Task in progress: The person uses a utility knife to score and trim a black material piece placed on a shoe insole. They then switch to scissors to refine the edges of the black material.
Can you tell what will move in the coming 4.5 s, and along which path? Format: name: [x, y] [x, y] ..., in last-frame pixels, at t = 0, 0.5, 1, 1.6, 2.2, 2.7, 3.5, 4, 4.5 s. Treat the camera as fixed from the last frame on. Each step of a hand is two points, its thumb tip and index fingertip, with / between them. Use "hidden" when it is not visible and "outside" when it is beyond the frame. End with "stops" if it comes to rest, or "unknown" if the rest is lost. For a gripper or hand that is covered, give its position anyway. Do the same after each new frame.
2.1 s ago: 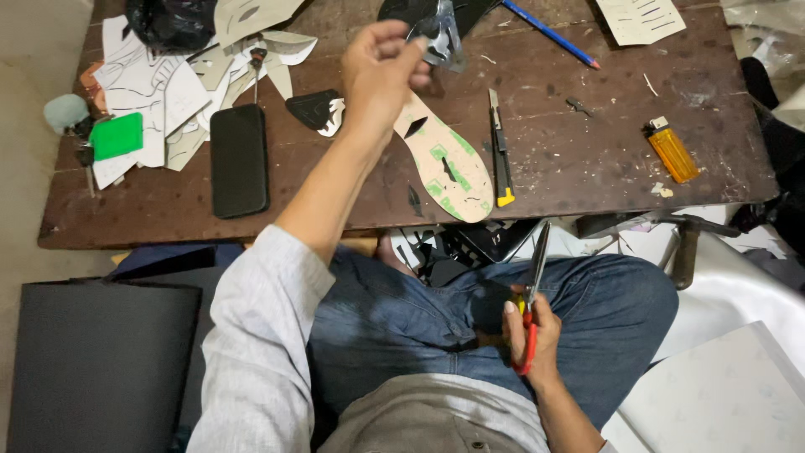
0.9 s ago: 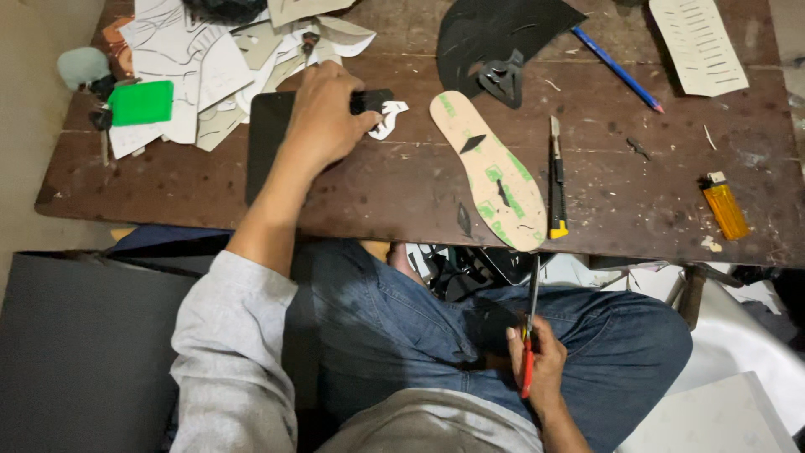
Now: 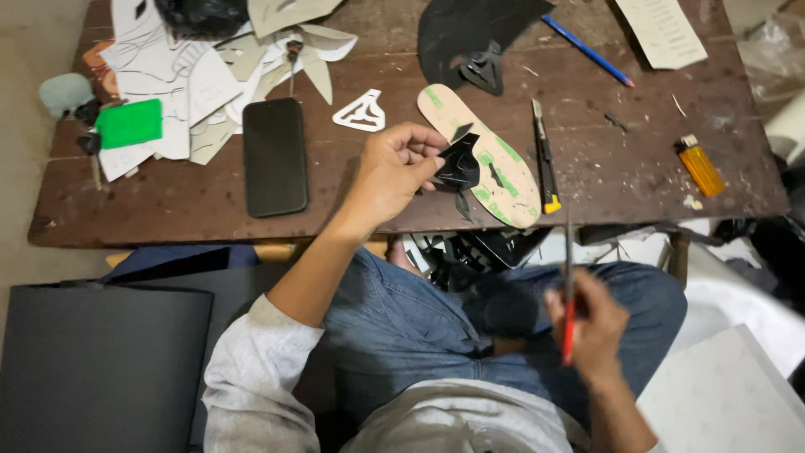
glossy black piece with traced lines: [457, 165] [482, 174] [458, 149] [457, 145] [459, 148] [475, 171] [479, 172] [478, 166] [475, 166]
scissors with red and yellow handles: [569, 292] [615, 132] [618, 124] stops
black and yellow utility knife: [545, 157] [545, 157] [545, 157] [545, 157] [545, 157] [545, 157] [559, 140] [603, 189] [541, 215]
beige insole with green print: [484, 156] [484, 156] [484, 156] [468, 169] [460, 176] [450, 182] stops
left hand: [442, 158]/[444, 146] [462, 172]/[467, 161] [427, 157]/[429, 137] [433, 159]/[427, 135] [437, 163]/[432, 137] [451, 169]/[453, 145] [480, 195]/[478, 158] [475, 191]/[478, 154] [480, 193]/[473, 160]
right hand: [551, 296]/[568, 273] [616, 153]/[632, 117] [529, 186]/[528, 176] [466, 203]/[464, 193] [452, 227]/[445, 220] [513, 207]/[507, 207] [558, 154]/[569, 109] [570, 171]/[583, 145] [513, 191]/[514, 183]

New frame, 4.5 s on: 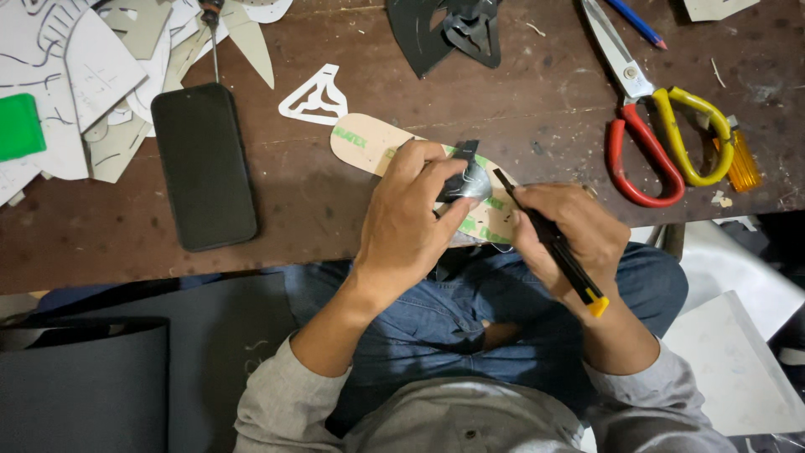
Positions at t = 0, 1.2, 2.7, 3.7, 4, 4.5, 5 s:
black and yellow utility knife: [551, 242] [517, 227] [519, 230] [547, 213] [555, 206] [569, 196] [573, 195]
left hand: [472, 201]/[462, 162] [466, 196]/[453, 184] [466, 201]/[449, 191] [473, 193]/[449, 190] [477, 197]/[453, 191] [478, 197]/[450, 197] [477, 195]/[448, 196]
right hand: [516, 209]/[517, 198] [482, 187]/[481, 183] [483, 189]/[486, 191] [493, 189]/[493, 187] [507, 192]/[507, 190] [510, 190]/[516, 187] [518, 187]/[522, 189]

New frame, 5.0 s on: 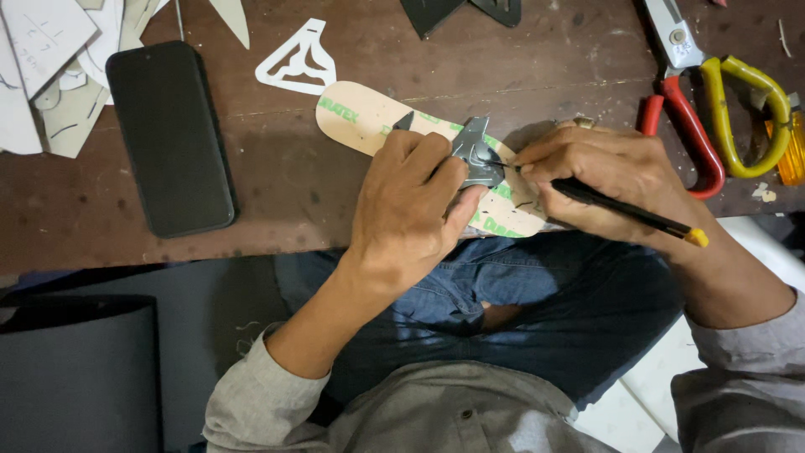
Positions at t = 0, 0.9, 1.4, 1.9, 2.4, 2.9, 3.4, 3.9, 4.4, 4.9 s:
black and yellow utility knife: [599, 200] [561, 217] [552, 217] [548, 219] [540, 228] [575, 204] [589, 202] [603, 203] [589, 221] [559, 217]
left hand: [484, 186]/[450, 189] [485, 189]/[463, 176] [482, 189]/[453, 187] [482, 186]/[456, 191] [484, 183]/[455, 186] [488, 188]/[457, 184] [480, 190]/[456, 168] stops
right hand: [532, 184]/[536, 183] [505, 171]/[506, 168] [502, 173]/[500, 170] [501, 175]/[500, 176] [493, 185]/[497, 185] [506, 177]/[515, 187] [522, 186]/[525, 183] [532, 189]/[536, 189] [522, 182]/[526, 182] [502, 171]/[508, 171]

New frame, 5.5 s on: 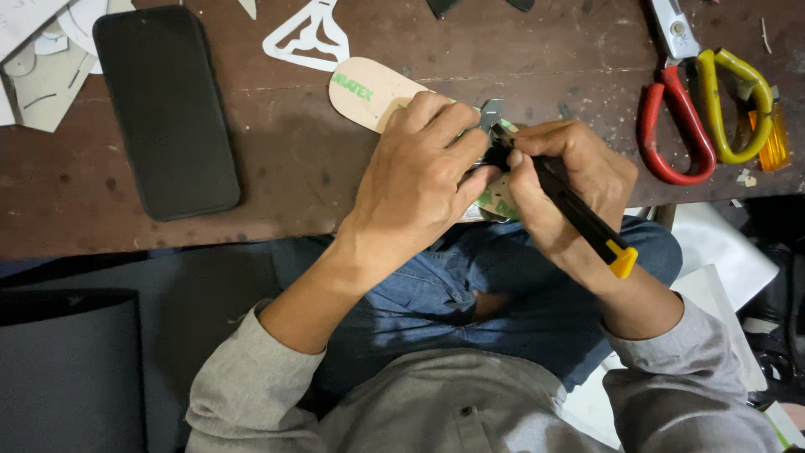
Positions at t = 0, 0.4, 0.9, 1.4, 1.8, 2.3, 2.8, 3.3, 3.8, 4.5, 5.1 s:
glossy black piece with traced lines: [492, 133] [492, 134] [495, 138] [498, 136] [498, 137] [497, 137] [499, 140] [491, 157] [493, 155] [498, 156] [502, 159]
black and yellow utility knife: [566, 201] [564, 202] [585, 192] [596, 184] [609, 180] [630, 172] [610, 198] [586, 205] [600, 194] [618, 187] [612, 196]
left hand: [495, 165]/[472, 156] [493, 161]/[470, 160] [500, 166]/[472, 158] [500, 168]/[475, 153] [498, 171]/[475, 149] [497, 172]/[475, 145] [498, 173]/[472, 154] [479, 166]/[472, 156] [452, 180]/[492, 122] [476, 194]/[502, 121] [474, 193]/[510, 129]
right hand: [519, 150]/[521, 150] [523, 160]/[519, 160] [522, 161]/[524, 164] [528, 156]/[530, 159] [541, 161]/[540, 160] [553, 160]/[554, 165] [549, 174]/[536, 155] [539, 156]/[536, 147] [547, 149]/[546, 138] [564, 144]/[571, 136] [560, 155]/[565, 146]

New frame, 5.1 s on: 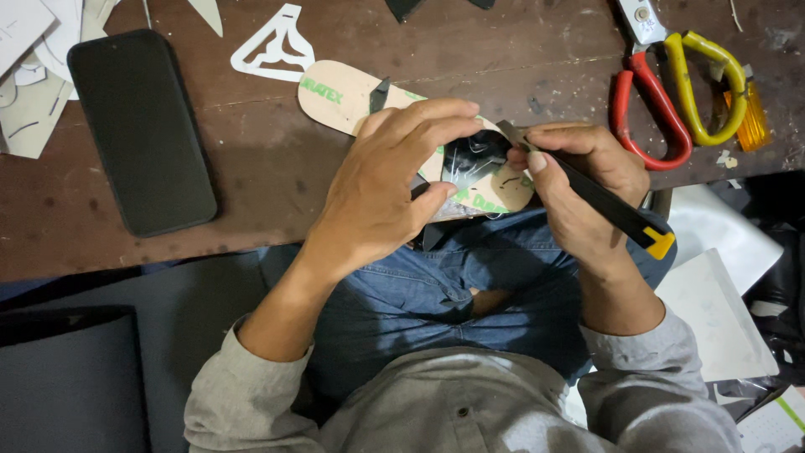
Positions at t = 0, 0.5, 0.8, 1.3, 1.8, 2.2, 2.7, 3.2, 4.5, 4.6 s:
glossy black piece with traced lines: [474, 157] [461, 152] [460, 153] [468, 148] [462, 145] stops
black and yellow utility knife: [586, 187] [592, 190] [576, 198] [565, 203] [527, 195] [529, 193] [526, 192] [526, 192] [524, 198] [525, 200]
left hand: [451, 192]/[477, 128] [462, 197]/[467, 119] [466, 199]/[460, 123] [477, 198]/[449, 126] [469, 178]/[444, 133] [469, 178]/[447, 120] [468, 175]/[447, 119] [470, 177]/[444, 127] stops
right hand: [532, 149]/[537, 141] [543, 150]/[550, 141] [528, 155]/[527, 148] [513, 159]/[511, 153] [493, 155]/[486, 147] [490, 151]/[487, 145] [487, 152]/[484, 144] [485, 152]/[484, 143] [489, 160]/[488, 160] [491, 162]/[490, 160]

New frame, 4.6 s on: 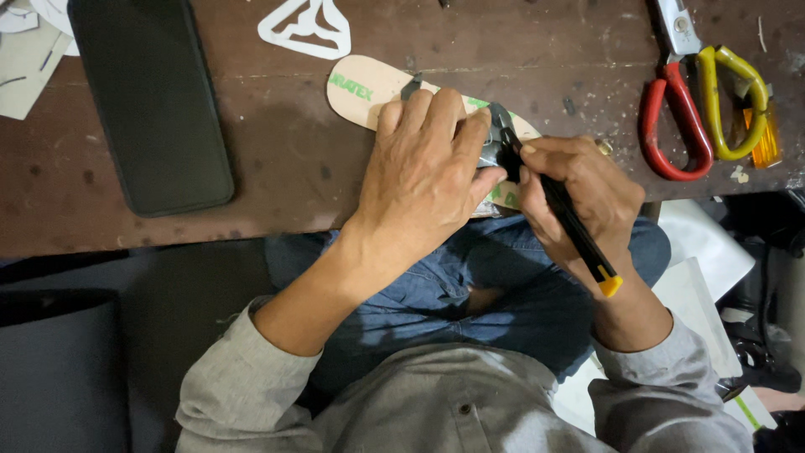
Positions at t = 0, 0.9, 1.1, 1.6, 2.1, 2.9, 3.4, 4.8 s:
black and yellow utility knife: [560, 205] [566, 223] [567, 227] [573, 236] [579, 235] [572, 194] [569, 194] [579, 232]
right hand: [527, 164]/[525, 161] [534, 179]/[532, 176] [537, 181]/[533, 181] [540, 187]/[538, 190] [547, 188]/[540, 191] [534, 147]/[527, 148] [531, 145]/[524, 144] [541, 186]/[535, 184]

